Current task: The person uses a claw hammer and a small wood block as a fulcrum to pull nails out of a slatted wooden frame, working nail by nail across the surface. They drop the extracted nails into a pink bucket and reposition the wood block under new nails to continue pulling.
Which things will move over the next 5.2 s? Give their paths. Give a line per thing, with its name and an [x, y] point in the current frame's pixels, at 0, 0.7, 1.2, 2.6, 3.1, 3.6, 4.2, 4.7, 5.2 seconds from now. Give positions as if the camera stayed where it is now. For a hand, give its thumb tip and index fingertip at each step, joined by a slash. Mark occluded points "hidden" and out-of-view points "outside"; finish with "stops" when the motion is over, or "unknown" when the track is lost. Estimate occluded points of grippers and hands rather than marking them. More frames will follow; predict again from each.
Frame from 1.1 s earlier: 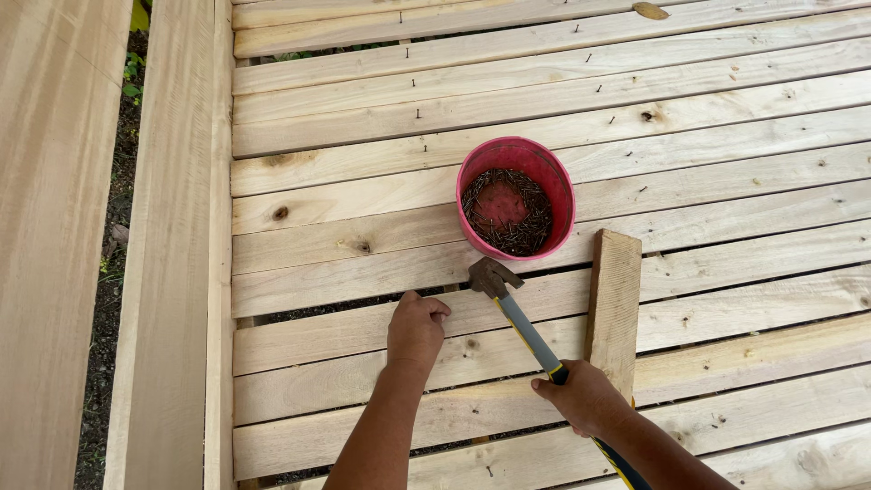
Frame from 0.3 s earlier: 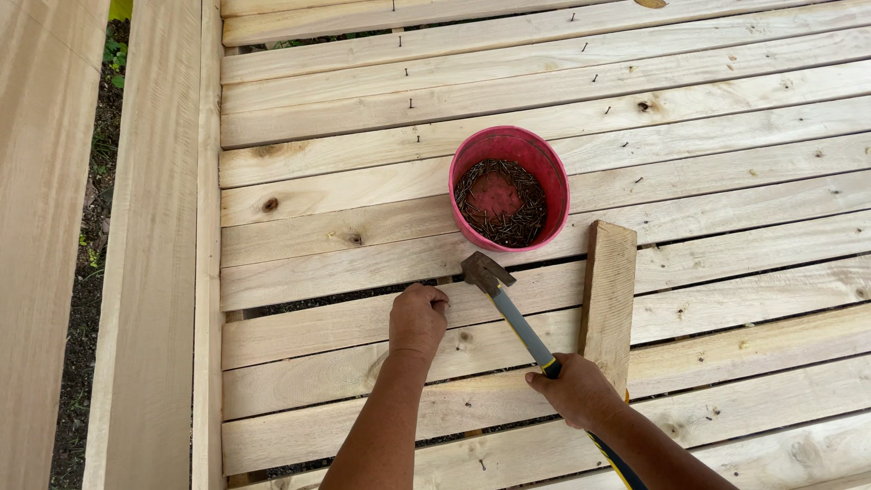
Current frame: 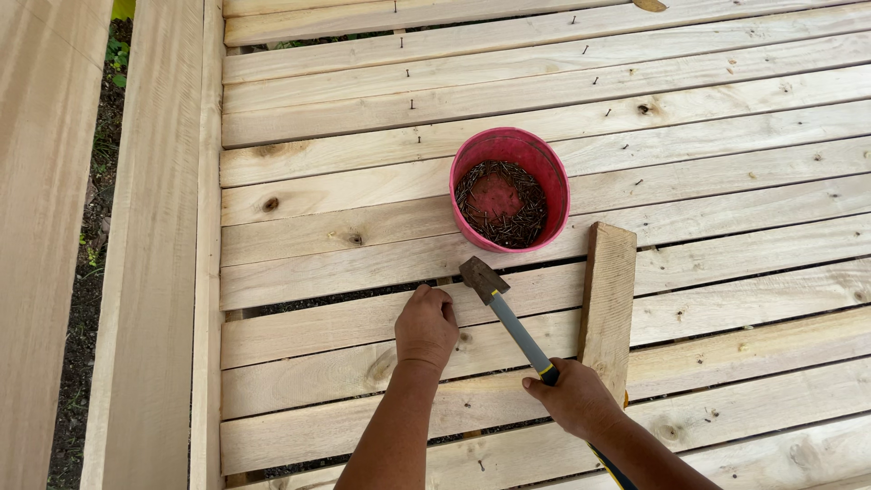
claw hammer with gray, black and yellow handle: [531, 347] [532, 376] [530, 370] [569, 296] [566, 285] [562, 278] [560, 273] stops
pink bucket of nails: [509, 189] [509, 189] [509, 189] [509, 189] [509, 189] [528, 176] [567, 164] stops
small metal nail: hidden hidden hidden hidden hidden [508, 192] [540, 167] [549, 157] [421, 225]
left hand: [448, 304]/[448, 304] [448, 304]/[445, 307] [433, 309]/[432, 311] [499, 227]/[505, 228] [511, 236]/[519, 229] [505, 188]/[505, 190] [538, 169]/[539, 167] [546, 157]/[545, 154] [427, 223]/[428, 220]
right hand: [524, 382]/[543, 392] [526, 408]/[552, 419] [522, 398]/[542, 406] [573, 302]/[567, 295] [574, 290]/[566, 287] [558, 285]/[566, 280] stops

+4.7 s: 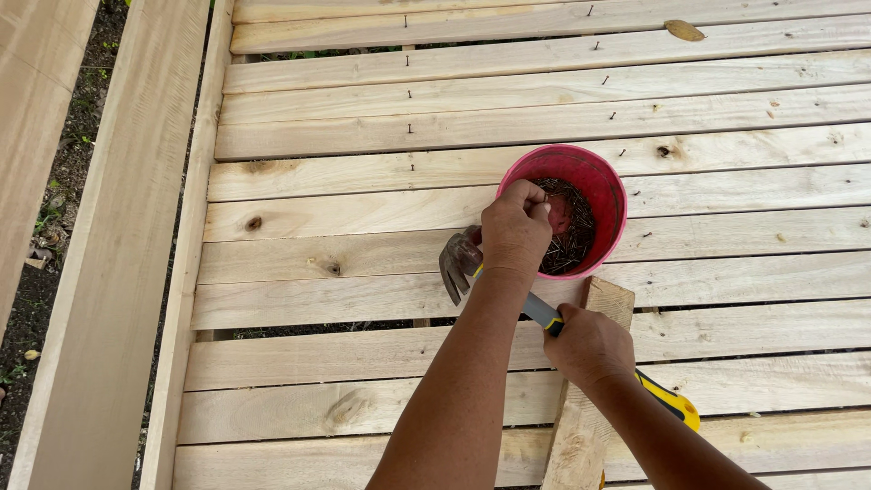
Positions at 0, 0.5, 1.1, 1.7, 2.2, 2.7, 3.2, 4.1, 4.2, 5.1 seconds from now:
claw hammer with gray, black and yellow handle: [551, 321] [547, 315] [526, 363] [514, 373] [505, 376] [497, 372] [511, 360] [523, 319] [535, 304] [554, 311]
small metal nail: [546, 200] [406, 256] [421, 289] [427, 296] [424, 292] [418, 297] [414, 297] hidden hidden hidden
left hand: [543, 200]/[542, 197] [413, 255]/[414, 252] [427, 288]/[425, 290] [434, 293]/[431, 295] [428, 292]/[426, 291] [413, 297]/[412, 299] [411, 299]/[412, 300] [411, 249]/[410, 249] [420, 211]/[418, 210] [559, 250]/[562, 254]
right hand: [551, 329]/[559, 329] [547, 332]/[559, 326] [509, 393]/[526, 408] [495, 397]/[519, 418] [488, 401]/[509, 414] [480, 401]/[500, 416] [492, 385]/[517, 407] [515, 338]/[531, 339] [528, 316]/[549, 322] [544, 314]/[559, 319]

